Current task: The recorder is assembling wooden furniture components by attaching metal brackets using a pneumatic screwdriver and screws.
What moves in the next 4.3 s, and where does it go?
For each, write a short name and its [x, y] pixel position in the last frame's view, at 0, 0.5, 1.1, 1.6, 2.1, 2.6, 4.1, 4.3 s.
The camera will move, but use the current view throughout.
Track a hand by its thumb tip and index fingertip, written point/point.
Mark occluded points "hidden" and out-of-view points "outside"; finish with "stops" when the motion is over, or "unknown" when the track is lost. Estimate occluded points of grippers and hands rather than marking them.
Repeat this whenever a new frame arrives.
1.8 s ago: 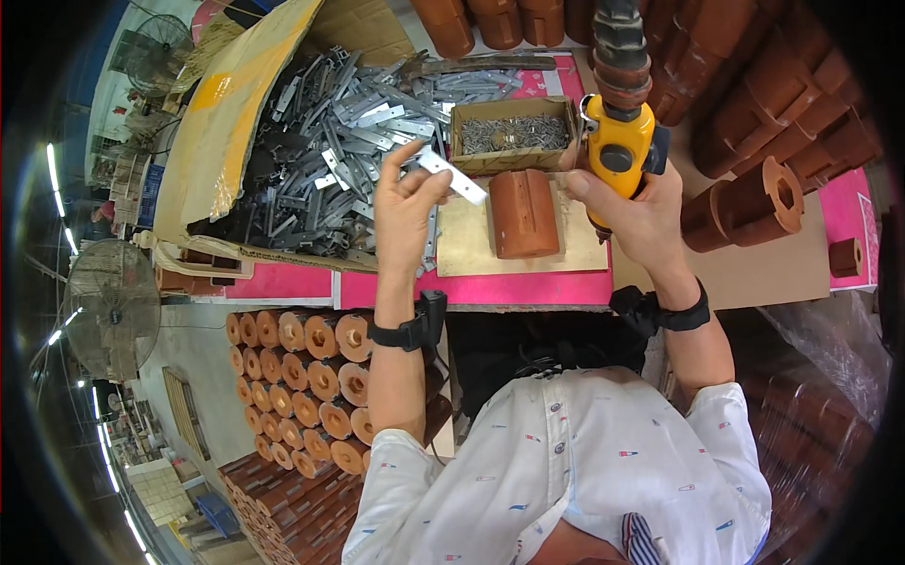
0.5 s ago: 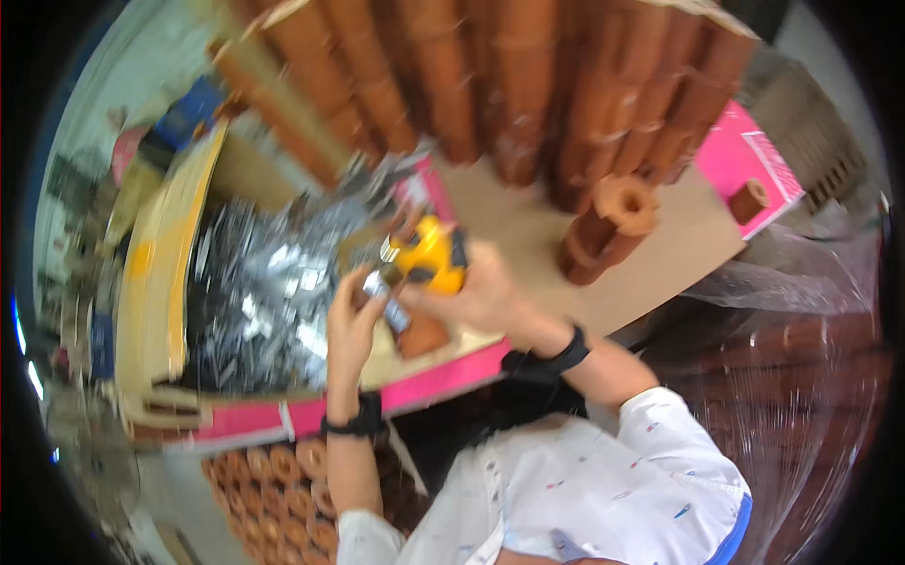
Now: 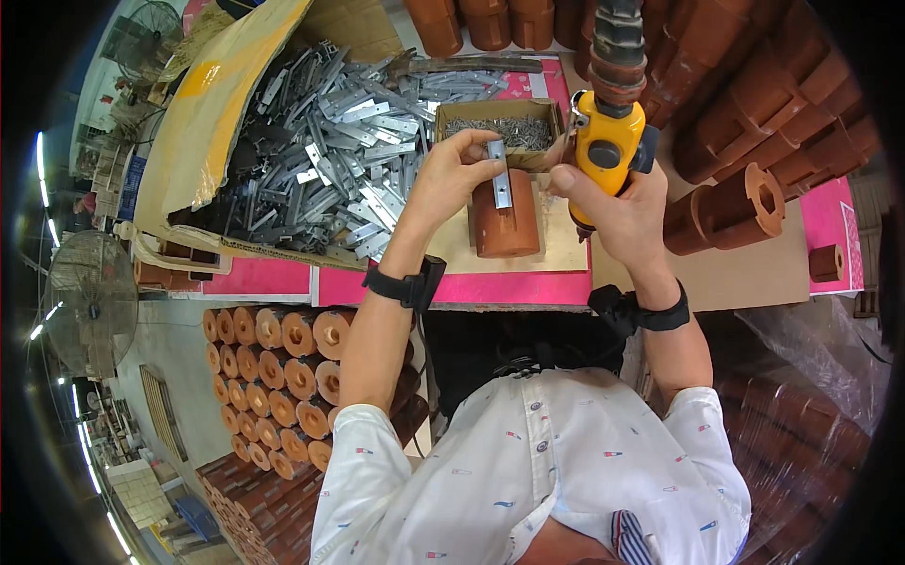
yellow pneumatic screwdriver: [605, 148] [603, 148] [589, 138] [624, 149] [594, 103] [552, 57] [507, 63] [503, 66]
flat metal bracket: [499, 174] [505, 185] [507, 200] stops
small screw: hidden hidden hidden hidden [502, 156] [511, 191] [506, 181] [506, 181]
left hand: [499, 165]/[496, 142] [507, 176]/[503, 154] [486, 136]/[479, 126] [505, 139]/[510, 136] [492, 165]/[494, 148] [509, 201]/[499, 168] [498, 185]/[500, 164] unknown
right hand: [550, 176]/[565, 141] [549, 176]/[563, 141] [539, 171]/[553, 139] [588, 162]/[598, 115] [541, 122]/[551, 105] [490, 79]/[490, 72] [454, 89]/[483, 57] [453, 95]/[480, 62]

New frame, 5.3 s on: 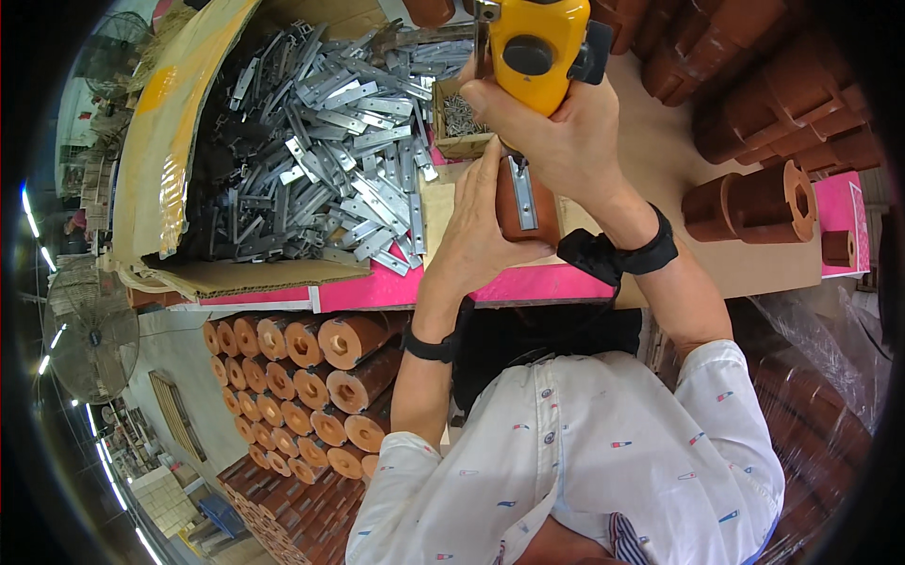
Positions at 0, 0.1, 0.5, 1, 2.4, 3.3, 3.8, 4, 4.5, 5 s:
yellow pneumatic screwdriver: [534, 54] [536, 55] [537, 60] [611, 52] [599, 65] [565, 70] [551, 72] [544, 71] [538, 82] [542, 92]
brown wooden cylinder: [526, 205] [526, 205] [527, 207] [542, 252] [542, 252] [542, 252] [542, 252] [542, 252] [542, 252] [540, 238]
small screw: hidden hidden hidden hidden [504, 206] [522, 204] [523, 202] [521, 202] [521, 204] hidden
left hand: [546, 253]/[496, 141] [546, 252]/[493, 141] [545, 250]/[490, 137] [490, 131]/[480, 102] [499, 210]/[500, 194] [517, 213]/[514, 184] [516, 211]/[509, 183] [513, 209]/[508, 185] [514, 209]/[510, 188] [545, 247]/[525, 166]
right hand: [465, 98]/[477, 64] [468, 98]/[482, 68] [472, 97]/[483, 73] [535, 75]/[557, 44] [524, 96]/[520, 70] [491, 108]/[494, 80] [481, 109]/[489, 82] [474, 113]/[485, 79] [474, 123]/[487, 88] [466, 150]/[491, 85]

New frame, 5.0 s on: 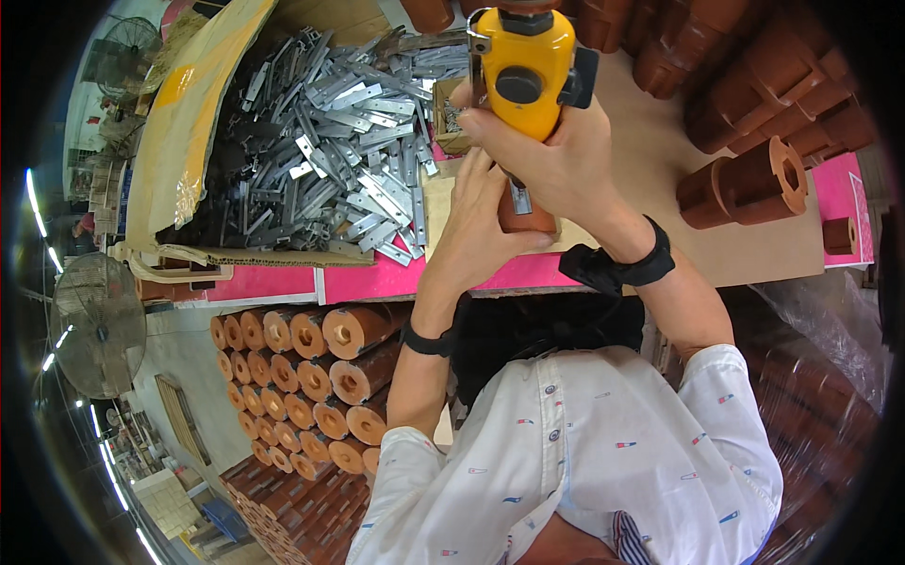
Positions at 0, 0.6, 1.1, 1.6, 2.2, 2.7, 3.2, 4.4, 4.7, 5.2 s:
yellow pneumatic screwdriver: [523, 78] [554, 85] [547, 72] [634, 103] [613, 101] [605, 108] [610, 102] [617, 99] [613, 99] [608, 98]
brown wooden cylinder: [527, 209] [518, 195] [539, 212] [546, 213] [514, 208] [523, 213] [514, 217] stops
flat metal bracket: hidden hidden hidden hidden hidden hidden hidden [507, 159] [511, 186] [511, 195]
left hand: [541, 235]/[520, 157] [545, 241]/[508, 144] [541, 240]/[514, 143] [532, 231]/[539, 164] [512, 242]/[487, 158] [525, 240]/[516, 149] [484, 211]/[443, 138] [502, 130]/[495, 113] [506, 158]/[502, 140] [494, 119]/[489, 109]
right hand: [457, 130]/[479, 74] [483, 122]/[491, 100] [487, 121]/[500, 71] [573, 122]/[585, 86] [562, 121]/[566, 95] [554, 127]/[561, 100] [557, 125]/[559, 108] [560, 123]/[566, 95] [556, 125]/[562, 99] [553, 126]/[565, 92]

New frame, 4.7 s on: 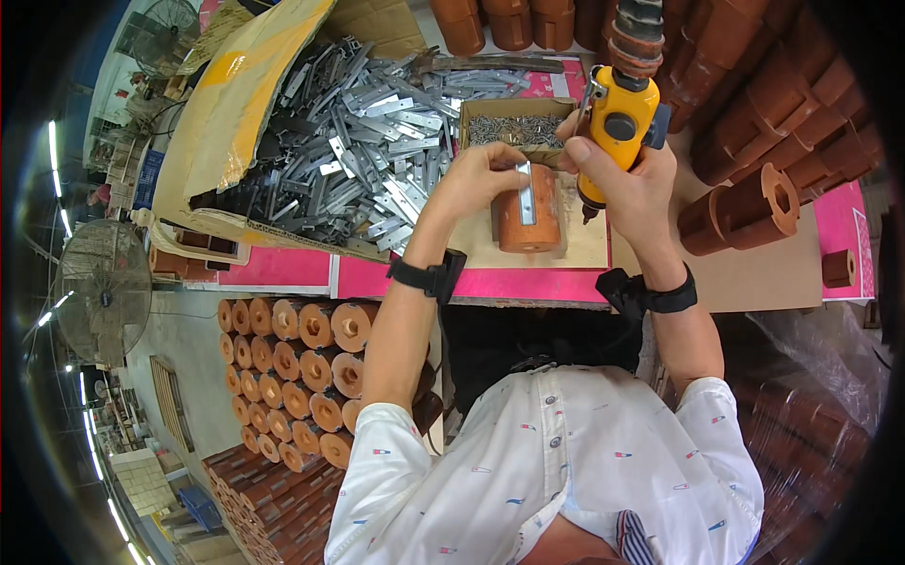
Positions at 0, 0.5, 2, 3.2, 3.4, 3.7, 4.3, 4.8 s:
yellow pneumatic screwdriver: [619, 124] [615, 124] [558, 56] [518, 87] [517, 90] [515, 92] [514, 103] [523, 103]
left hand: [524, 177]/[521, 161] [516, 141]/[512, 132] [516, 201]/[511, 177] [520, 211]/[519, 191] [519, 211]/[516, 192] [519, 212]/[517, 193] [521, 210]/[519, 192] [548, 254]/[513, 167]
right hand: [569, 144]/[576, 122] [566, 145]/[579, 117] [493, 86]/[507, 65] [466, 125]/[488, 86] [465, 128]/[489, 87] [465, 132]/[489, 88] [463, 150]/[489, 96] [477, 139]/[484, 110]

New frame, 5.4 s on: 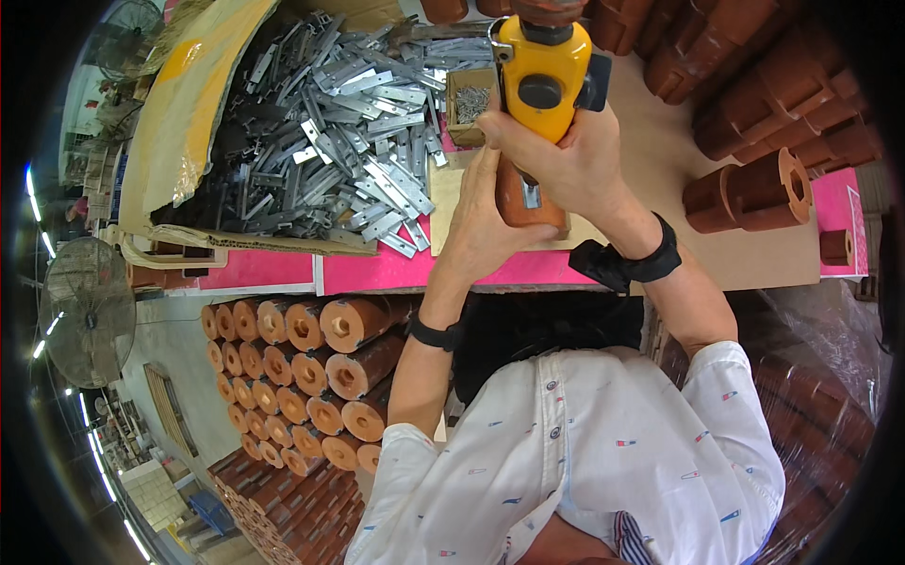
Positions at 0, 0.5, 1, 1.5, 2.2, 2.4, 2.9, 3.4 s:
yellow pneumatic screwdriver: [544, 82] [609, 51] [639, 70] [631, 72] [623, 59] [603, 47] [569, 25] [564, 30]
small screw: hidden hidden hidden hidden [490, 123] [497, 167] [520, 174] [526, 172]
left hand: [550, 232]/[499, 139] [518, 158]/[496, 111] [516, 116]/[513, 107] [520, 106]/[514, 104] [484, 126]/[484, 123] [487, 162]/[484, 160] [515, 184]/[511, 159] [521, 182]/[510, 146]
right hand: [477, 132]/[495, 87] [551, 64]/[551, 47] [585, 78]/[588, 61] [578, 83]/[580, 67] [564, 71]/[567, 55] [537, 65]/[550, 47] [501, 41]/[499, 31] [488, 55]/[504, 39]

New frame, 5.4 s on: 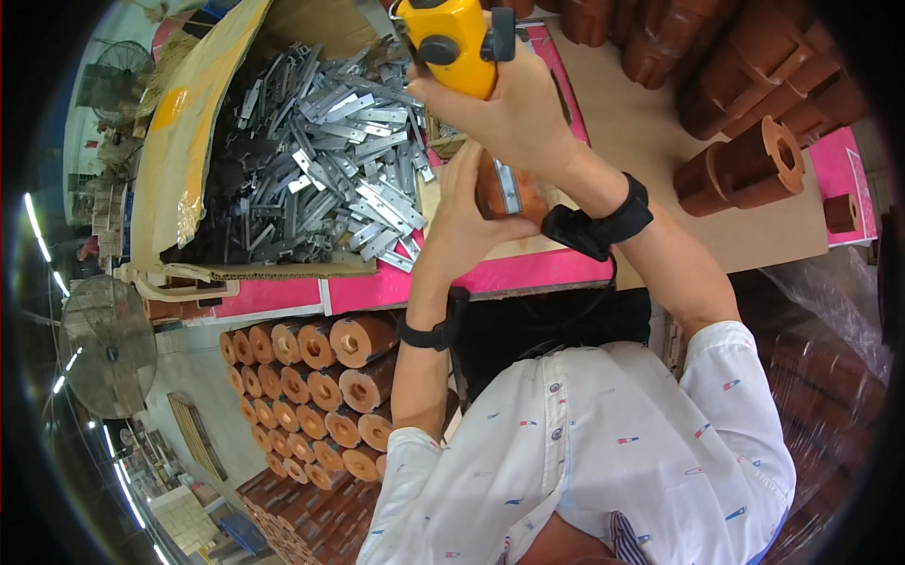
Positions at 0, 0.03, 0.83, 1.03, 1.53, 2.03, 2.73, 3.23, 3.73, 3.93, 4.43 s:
yellow pneumatic screwdriver: [452, 47] [455, 46] [475, 49] [467, 52] [503, 84] [531, 76] [547, 17] [564, 47] [622, 89] [621, 96] [604, 101]
brown wooden cylinder: [511, 191] [514, 192] [513, 191] [512, 191] [511, 193] [500, 195] [504, 194] [506, 200] [546, 197] [543, 188] [521, 196]
left hand: [528, 222]/[491, 140] [532, 228]/[492, 139] [539, 236]/[477, 138] [538, 235]/[479, 141] [540, 226]/[494, 148] [550, 229]/[483, 133] [555, 223]/[485, 130] [547, 233]/[491, 140] [540, 240]/[546, 151] [522, 233]/[537, 154] [504, 249]/[486, 155]
right hand: [412, 104]/[441, 45] [413, 104]/[441, 45] [430, 94]/[448, 59] [423, 106]/[447, 48] [439, 132]/[449, 73] [463, 109]/[475, 82] [490, 25]/[484, 26] [516, 63]/[516, 53] [585, 120]/[595, 76] [585, 131]/[597, 84] [565, 136]/[573, 94]

